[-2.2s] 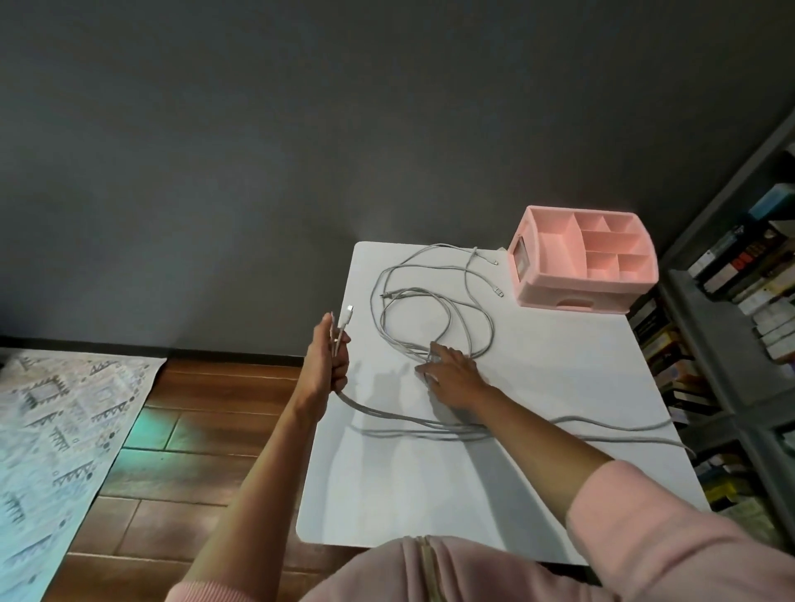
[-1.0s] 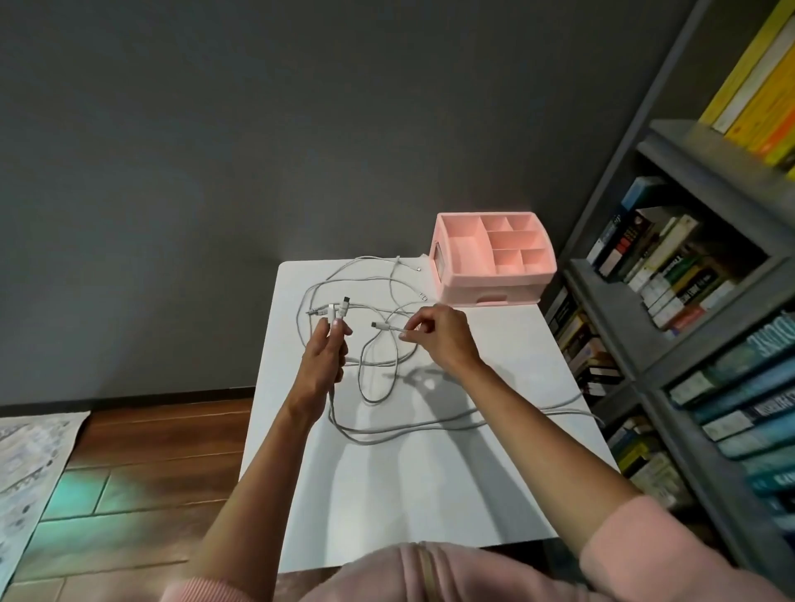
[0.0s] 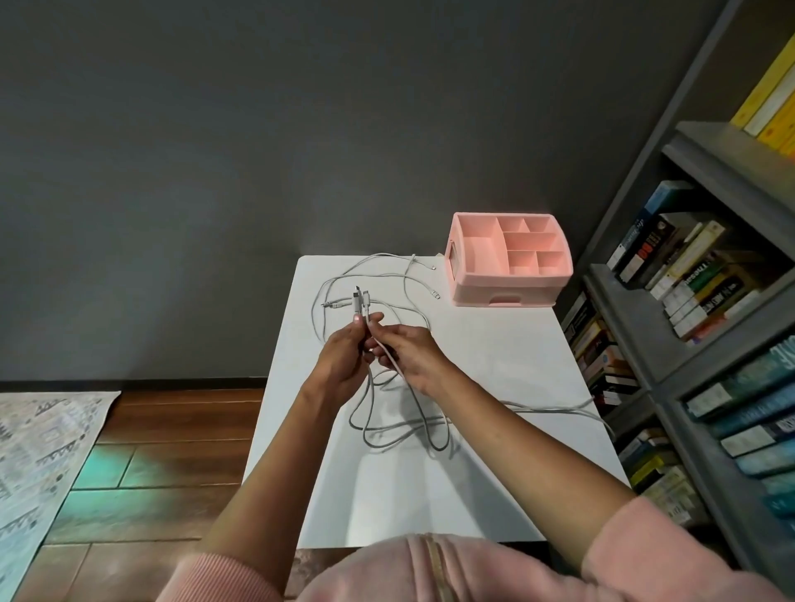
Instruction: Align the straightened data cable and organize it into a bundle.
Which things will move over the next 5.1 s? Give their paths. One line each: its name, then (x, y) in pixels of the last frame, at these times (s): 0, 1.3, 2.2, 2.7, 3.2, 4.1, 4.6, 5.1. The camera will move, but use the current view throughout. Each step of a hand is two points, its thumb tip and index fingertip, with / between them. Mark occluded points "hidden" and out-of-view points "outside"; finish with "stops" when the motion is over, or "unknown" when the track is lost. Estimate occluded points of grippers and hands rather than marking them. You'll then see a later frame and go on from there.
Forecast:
bundle of gray data cables: (391, 427) (380, 402) (402, 410) (411, 401) (408, 402) (439, 405) (461, 396) (481, 400)
gray data cable: (432, 434) (452, 409) (420, 364) (447, 376) (474, 379) (470, 341) (510, 321) (530, 335)
left hand: (361, 316)/(384, 320) (255, 311)/(270, 320) (379, 320)/(378, 323) (380, 360)/(369, 373) (352, 365)/(341, 379) (416, 310)/(420, 316) (455, 318)/(448, 332) (464, 333)/(454, 348)
right hand: (366, 322)/(368, 338) (440, 411)/(460, 428) (404, 358)/(399, 376) (434, 374)/(444, 387) (488, 378)/(491, 394) (476, 331)/(490, 346) (548, 315)/(569, 331) (595, 339)/(607, 351)

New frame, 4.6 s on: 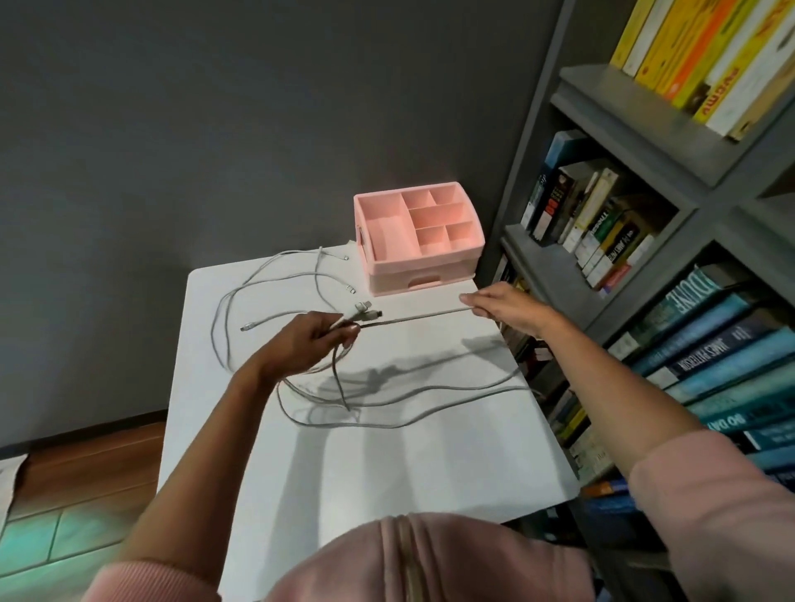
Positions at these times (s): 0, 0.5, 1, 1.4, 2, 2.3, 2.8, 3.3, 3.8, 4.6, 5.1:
bundle of gray data cables: (373, 413) (396, 411) (404, 408) (396, 410) (360, 427) (356, 403) (366, 392) (353, 399) (352, 381) (342, 430) (311, 418)
gray data cable: (416, 317) (443, 324) (435, 331) (463, 374) hidden hidden hidden hidden hidden hidden hidden
gray data cable: (232, 360) (232, 360) (232, 360) (232, 360) (232, 360) (232, 360) (232, 360) (232, 360) (232, 360) (232, 360) (266, 365)
left hand: (355, 326)/(346, 346) (368, 340)/(358, 361) (420, 334)/(420, 351) (357, 308)/(364, 331) (320, 245)/(302, 295) (272, 247)/(270, 303) (201, 292)/(218, 350) (159, 334)/(182, 381) (147, 358)/(180, 394) (180, 379)/(190, 388) (204, 355)/(217, 369)
right hand: (459, 299)/(480, 314) (512, 310)/(524, 322) (450, 328)/(438, 336) (502, 347)/(495, 356) (312, 421)/(299, 370) (301, 378)/(338, 398) (379, 396)/(408, 409) (442, 392)/(462, 403) (482, 329)/(494, 337) (423, 423)/(429, 398) (341, 329)/(334, 321)

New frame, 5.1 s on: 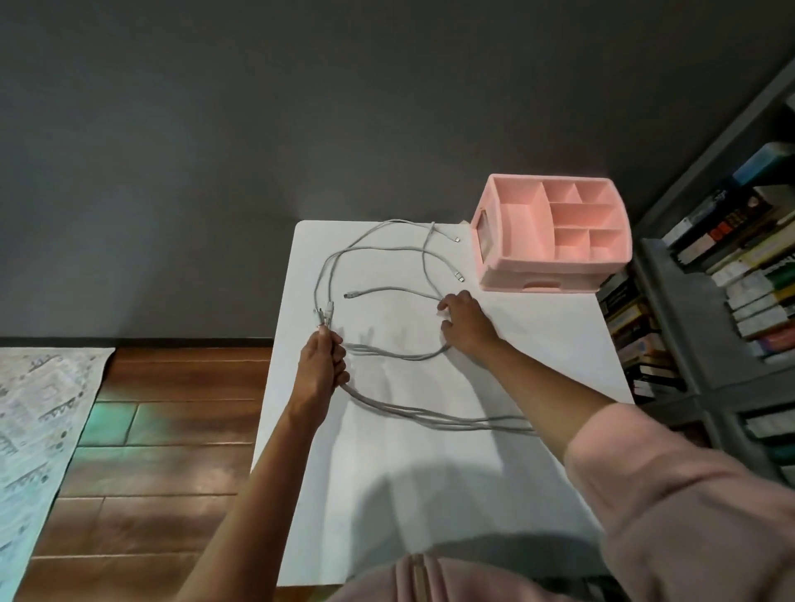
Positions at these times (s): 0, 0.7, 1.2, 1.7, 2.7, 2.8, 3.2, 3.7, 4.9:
bundle of gray data cables: (422, 417) (413, 417) (442, 438) (459, 454) (441, 460) (444, 461) (456, 464) (447, 456) (459, 471)
gray data cable: (391, 355) (388, 359) (429, 351) (453, 394) (453, 374) (466, 362) (462, 375) (433, 366) (402, 331)
left hand: (323, 325)/(337, 344) (329, 328)/(342, 344) (344, 336)/(361, 349) (365, 334)/(387, 339) (319, 357)/(330, 379) (322, 357)/(334, 378) (343, 342)/(357, 360) (358, 335)/(363, 346) (375, 339)/(382, 361)
right hand: (450, 321)/(442, 310) (451, 293)/(449, 289) (482, 249)/(475, 252) (433, 421)/(425, 412) (461, 340)/(456, 343) (445, 322)/(453, 322) (428, 396)/(423, 374) (447, 348)/(428, 343) (437, 277)/(422, 242)

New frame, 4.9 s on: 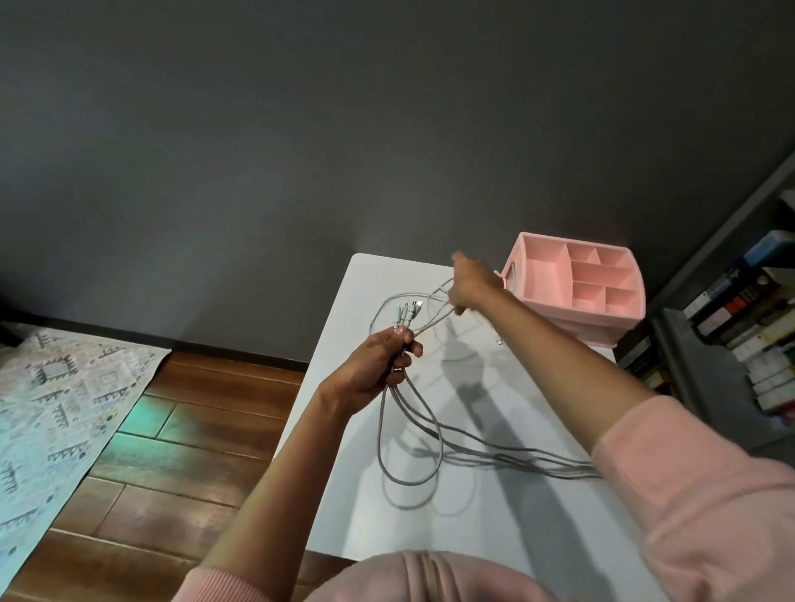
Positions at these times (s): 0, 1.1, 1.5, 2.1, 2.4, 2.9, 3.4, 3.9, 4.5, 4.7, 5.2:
bundle of gray data cables: (460, 444) (465, 436) (470, 438) (478, 435) (481, 434) (474, 428) (459, 383) (467, 382) (457, 383) (452, 384) (451, 394)
gray data cable: (429, 326) (444, 316) (470, 333) (489, 284) (500, 265) (501, 313) (502, 324) (505, 326) (493, 327) (495, 328) (512, 348)
left hand: (407, 326)/(410, 341) (390, 323)/(395, 328) (403, 321)/(408, 326) (420, 316)/(422, 313) (422, 313)/(425, 311) (412, 300)/(423, 312) (403, 282)/(413, 290) (392, 275)/(408, 278) (365, 282)/(378, 293) (361, 286)/(375, 295) (338, 295)/(350, 302)
right hand: (463, 296)/(454, 268) (510, 297)/(501, 300) (539, 340)/(532, 353) (545, 265)/(534, 268) (562, 284)/(548, 294) (547, 335)/(541, 317) (431, 367)/(444, 353) (451, 325)/(448, 344) (466, 366)/(478, 387) (476, 380)/(490, 399) (505, 403)/(521, 422)

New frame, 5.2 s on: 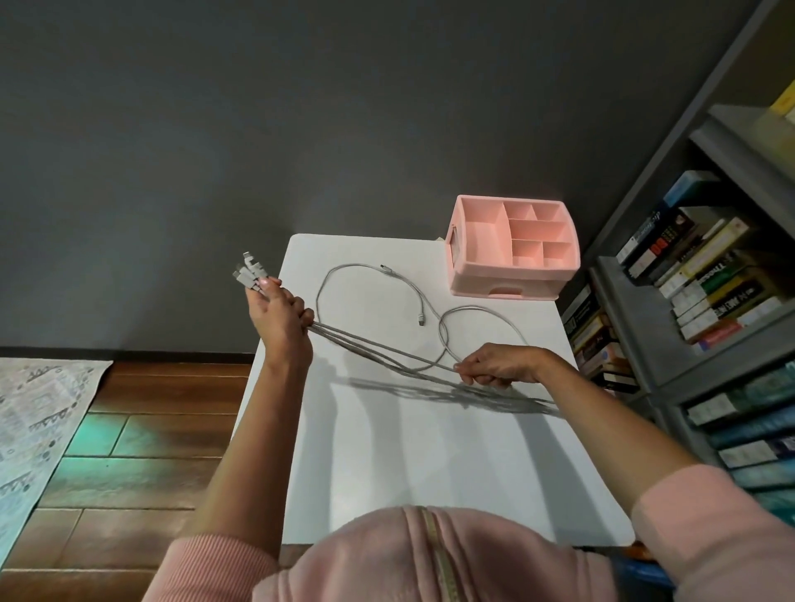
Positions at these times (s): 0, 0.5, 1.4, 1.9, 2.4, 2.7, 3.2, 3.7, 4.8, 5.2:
bundle of gray data cables: (397, 367) (397, 374) (405, 406) (405, 403) (400, 419) (423, 415) (432, 414) (432, 404) (463, 418) (444, 393)
gray data cable: (453, 313) (455, 320) (423, 335) (429, 339) (425, 346) (435, 343) (460, 318) (461, 312) (472, 330) (470, 379)
left hand: (266, 280)/(279, 286) (292, 260)/(302, 274) (353, 313)/(345, 337) (328, 313)/(325, 337) (318, 338)/(317, 347) (415, 317)/(401, 336) (410, 314)/(399, 332) (371, 306)/(363, 327) (448, 316)/(433, 332) (364, 280)/(371, 303)
right hand: (454, 368)/(471, 384) (442, 374)/(457, 389) (453, 336)/(460, 357) (488, 345)/(496, 365) (484, 348)/(498, 365) (444, 337)/(459, 355) (492, 313)/(493, 333) (551, 312)/(560, 330) (481, 334)/(470, 335) (546, 393)/(544, 396)

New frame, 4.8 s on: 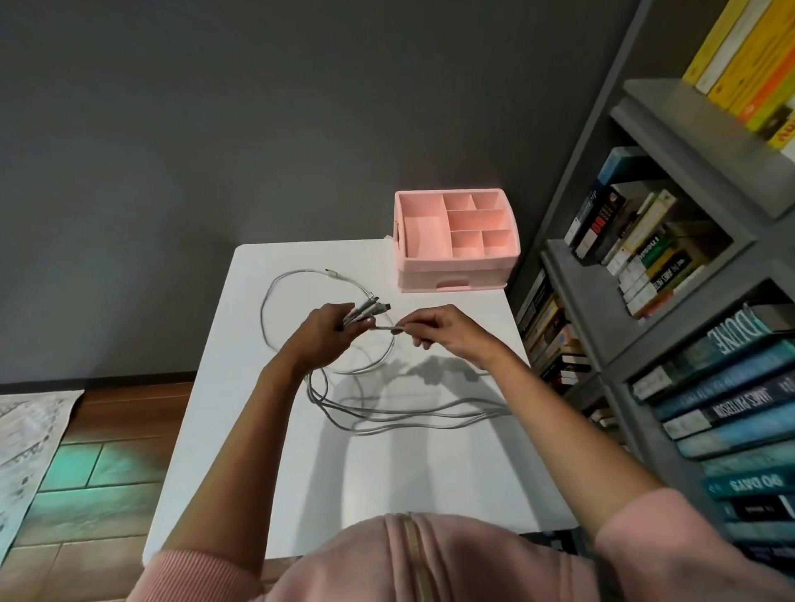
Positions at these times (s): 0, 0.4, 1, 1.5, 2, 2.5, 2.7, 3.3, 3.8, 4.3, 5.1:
bundle of gray data cables: (391, 418) (372, 395) (348, 392) (318, 392) (306, 383) (310, 390) (314, 393) (332, 396) (333, 397) (330, 403) (325, 378)
gray data cable: (397, 328) (405, 377) (384, 379) hidden hidden hidden hidden hidden hidden hidden hidden
gray data cable: (263, 325) (263, 325) (263, 325) (263, 325) (258, 338) (268, 345) (260, 342) (302, 343) (309, 350) (311, 366) (272, 309)
left hand: (369, 316)/(358, 334) (279, 289)/(290, 311) (236, 291)/(251, 319) (240, 299)/(221, 333) (246, 305)/(232, 329) (240, 308)/(249, 326) (240, 301)/(254, 319) (272, 283)/(292, 293) (280, 282)/(301, 295) (288, 287)/(310, 300) (207, 271)/(218, 294)
right hand: (407, 331)/(397, 333) (491, 382)/(490, 385) (481, 380)/(481, 374) (390, 334)/(375, 336) (357, 338)/(349, 340) (349, 355)/(344, 353) (320, 318)/(322, 324) (280, 290)/(287, 283) (283, 265)/(273, 244) (277, 277)/(268, 265) (280, 336)/(292, 358)

